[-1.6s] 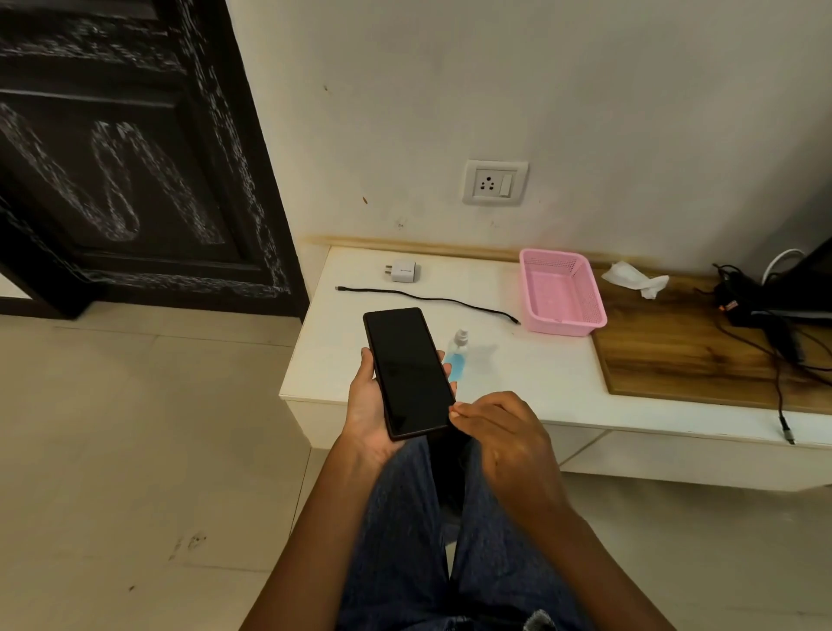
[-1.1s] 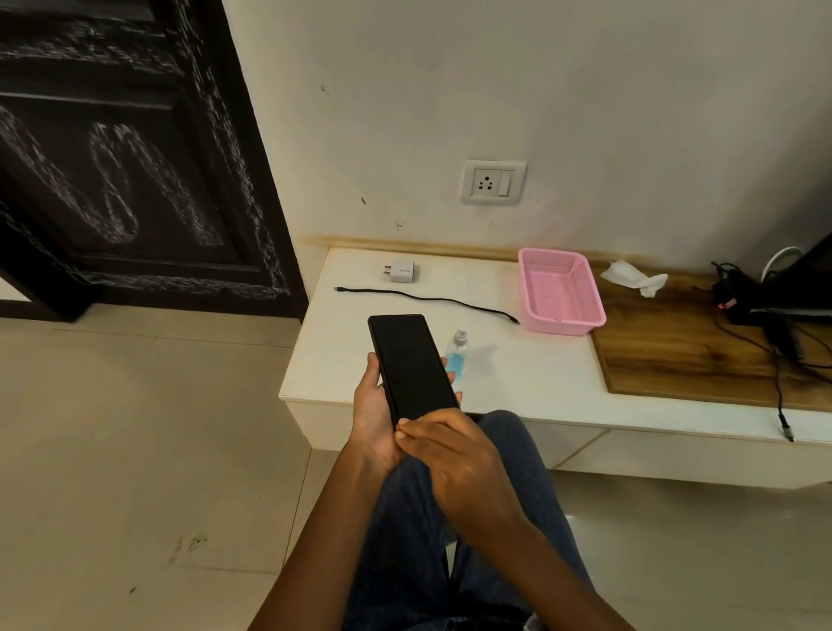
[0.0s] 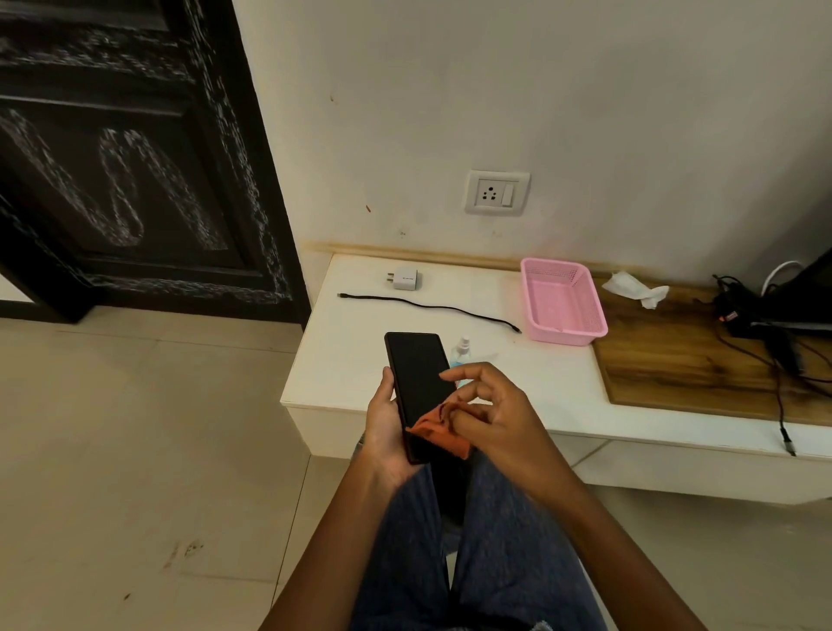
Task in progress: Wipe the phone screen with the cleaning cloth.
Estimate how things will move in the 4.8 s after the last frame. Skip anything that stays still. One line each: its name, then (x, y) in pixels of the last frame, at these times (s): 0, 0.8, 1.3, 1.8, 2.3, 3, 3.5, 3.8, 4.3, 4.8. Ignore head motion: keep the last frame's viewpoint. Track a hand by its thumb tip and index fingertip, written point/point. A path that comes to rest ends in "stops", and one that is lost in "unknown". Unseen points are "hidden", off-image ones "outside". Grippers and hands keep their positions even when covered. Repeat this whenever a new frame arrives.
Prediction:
black smartphone: (424, 390) (442, 380) (449, 400) (457, 406) (458, 405) (457, 403) (456, 404) (462, 404) (459, 405) (447, 404)
orange cleaning cloth: (439, 431) (455, 391) (494, 361) (467, 346) (464, 340) (448, 352) (453, 343) (472, 352) (462, 362) (433, 371)
left hand: (392, 362)/(455, 376) (415, 364)/(468, 392) (416, 363)/(475, 378) (417, 360)/(480, 382) (414, 353)/(483, 378) (412, 346)/(487, 371) (411, 343)/(487, 370) (411, 346)/(498, 383) (409, 348)/(491, 379) (399, 345)/(476, 367)
right hand: (451, 412)/(441, 378) (435, 391)/(449, 408) (499, 354)/(501, 364) (470, 363)/(473, 343) (479, 361)/(467, 335) (464, 392)/(456, 350) (468, 380)/(459, 342) (498, 386)/(485, 355) (483, 399)/(473, 365) (455, 402)/(442, 367)

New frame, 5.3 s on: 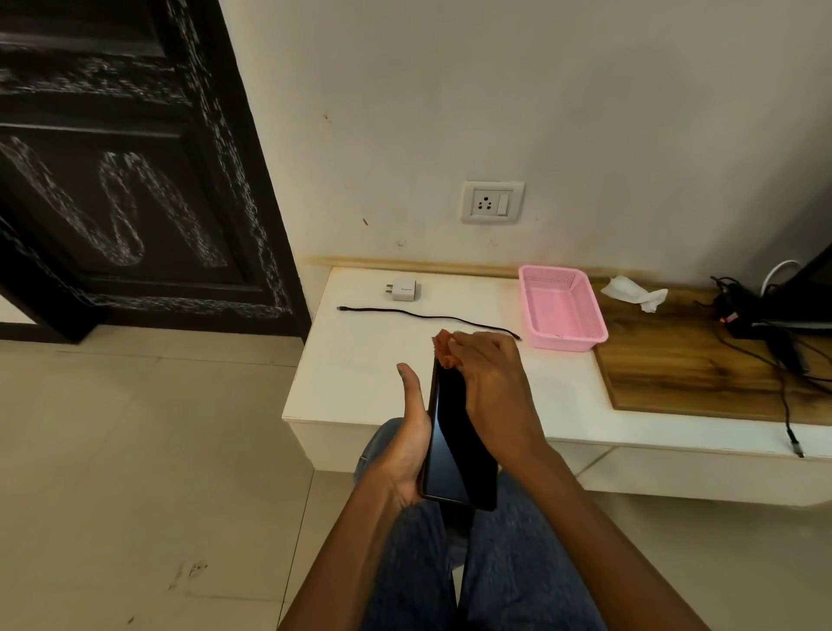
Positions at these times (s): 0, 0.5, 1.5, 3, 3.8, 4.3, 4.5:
black smartphone: (455, 424) (445, 395) (423, 402) (435, 405) (435, 411) (421, 410) (416, 406)
orange cleaning cloth: (445, 349) (418, 426) (404, 438) (429, 337) (446, 352) (435, 394) (434, 414)
left hand: (414, 366)/(485, 398) (376, 376)/(465, 410) (351, 377)/(444, 415) (382, 356)/(451, 371) (379, 363)/(456, 382) (366, 368)/(437, 396) (362, 365)/(442, 391)
right hand: (455, 365)/(446, 345) (434, 462)/(421, 427) (424, 475)/(406, 438) (447, 360)/(427, 328) (470, 381)/(450, 346) (458, 427)/(440, 393) (455, 437)/(438, 410)

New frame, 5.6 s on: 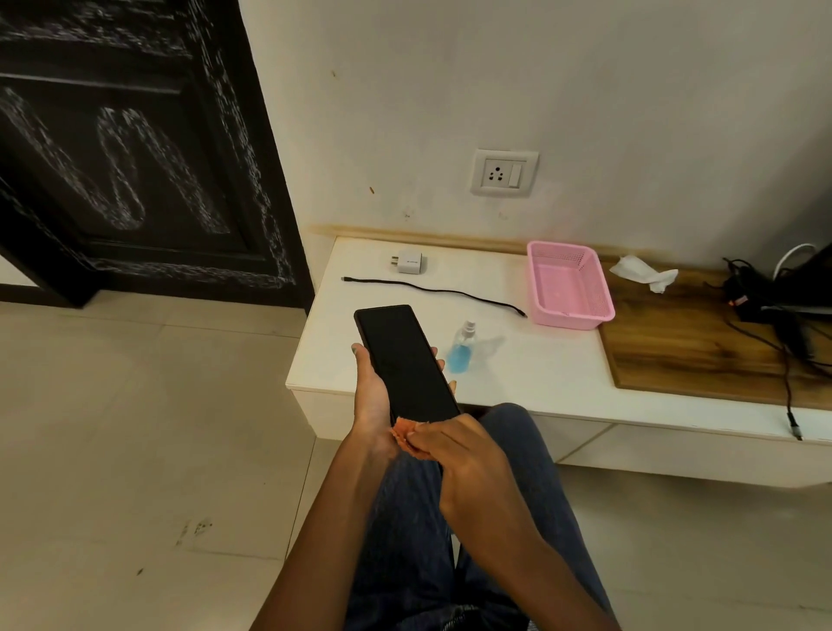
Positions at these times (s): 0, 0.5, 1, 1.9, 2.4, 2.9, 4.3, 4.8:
black smartphone: (406, 366) (410, 360) (421, 387) (412, 372) (435, 370) (416, 365) (405, 349) (406, 344)
orange cleaning cloth: (407, 436) (394, 405) (396, 332) (415, 421) (441, 293) (424, 366) (482, 391) (455, 392)
left hand: (358, 341)/(424, 346) (372, 339)/(435, 348) (417, 357)/(450, 354) (372, 347)/(438, 357) (393, 335)/(459, 346) (377, 338)/(449, 358) (361, 322)/(421, 329) (369, 312)/(415, 328)
right hand: (430, 469)/(409, 436) (406, 419)/(400, 412) (401, 347)/(387, 349) (437, 435)/(411, 428) (495, 304)/(458, 286) (446, 398)/(426, 365) (494, 391)/(487, 367) (462, 389)/(455, 371)

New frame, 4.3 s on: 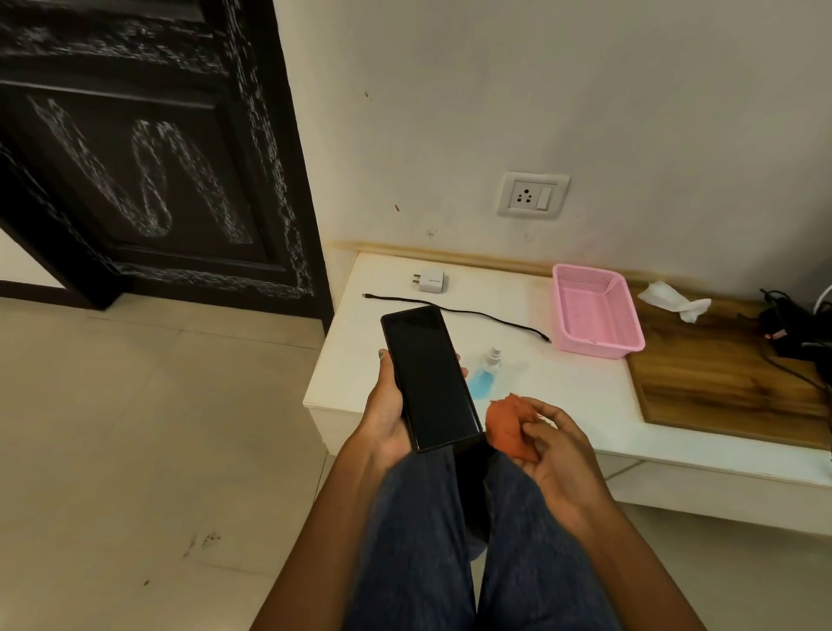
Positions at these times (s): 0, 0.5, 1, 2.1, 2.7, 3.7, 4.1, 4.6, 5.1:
orange cleaning cloth: (510, 427) (481, 426) (475, 433) (462, 405) (465, 411) (531, 386) stops
left hand: (386, 348)/(448, 358) (395, 338)/(440, 355) (394, 350)/(440, 366) (404, 335)/(422, 354) (407, 332)/(408, 342) (528, 378)/(521, 376) (527, 386)/(514, 378) (469, 375)/(475, 376) (445, 320)/(441, 307)
right hand: (522, 427)/(515, 401) (487, 422)/(481, 402) (473, 423)/(462, 404) (462, 396)/(461, 387) (473, 408)/(472, 403) (544, 384)/(550, 369) (553, 393)/(558, 374) (542, 365)/(539, 358) (500, 323)/(486, 319)

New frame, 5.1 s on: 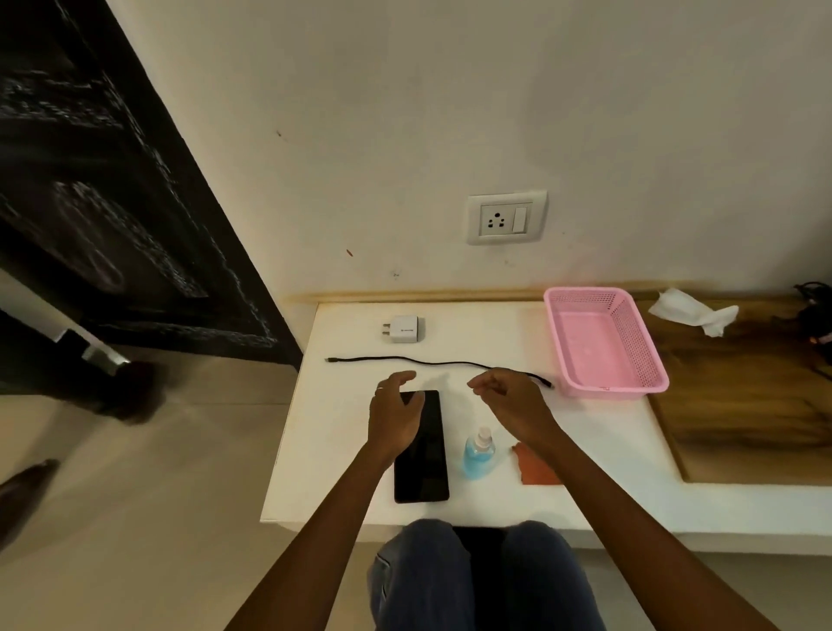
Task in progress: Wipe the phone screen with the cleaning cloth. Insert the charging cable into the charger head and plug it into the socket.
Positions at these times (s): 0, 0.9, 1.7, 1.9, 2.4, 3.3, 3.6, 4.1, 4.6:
white charger head: (404, 329) (413, 327) (356, 382) (352, 387) (350, 392) (333, 381) (311, 413) (340, 443) (360, 466)
black charging cable: (439, 363) (439, 363) (400, 363) (479, 374) (455, 377) (428, 385) (360, 364) (372, 428) (396, 431)
left hand: (420, 390)/(415, 372) (423, 336)/(403, 315) (379, 385)/(343, 367) (376, 388)/(339, 373) (368, 394)/(335, 377) (366, 388)/(311, 351) (351, 430)/(287, 372) (376, 474)/(313, 394) (398, 507)/(342, 404)
right hand: (486, 390)/(469, 386) (495, 391)/(493, 366) (408, 357)/(407, 355) (372, 363)/(374, 351) (368, 364)/(360, 363) (353, 323)/(345, 318) (336, 377)/(329, 378) (378, 450)/(363, 437) (430, 469)/(405, 461)

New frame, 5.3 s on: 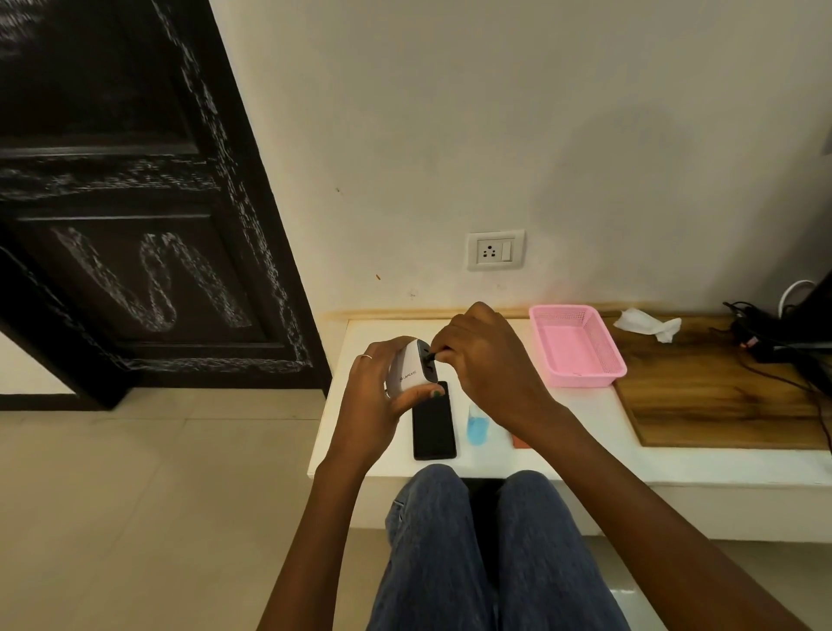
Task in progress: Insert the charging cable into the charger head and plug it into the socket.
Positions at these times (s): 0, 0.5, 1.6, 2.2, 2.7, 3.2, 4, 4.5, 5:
white charger head: (412, 368) (415, 367) (447, 295) (504, 245) (494, 259) (489, 263) (490, 259) (489, 257) (490, 252)
black charging cable: (432, 356) (451, 379) (511, 407) (460, 345) (451, 341) (440, 343) (443, 342) (444, 343) (457, 341)
left hand: (435, 380)/(405, 335) (438, 380)/(410, 336) (461, 348)/(435, 320) (442, 367)/(462, 371) (424, 365)/(437, 369) (421, 359)/(431, 355) (425, 365)/(435, 359) (429, 367)/(438, 360) (439, 365)/(453, 364)
right hand: (449, 361)/(440, 352) (446, 348)/(440, 352) (447, 313)/(455, 282) (495, 255)/(508, 249) (488, 266)/(499, 265) (483, 272)/(494, 270) (487, 263)/(494, 268) (487, 260)/(493, 265) (474, 299)/(468, 305)

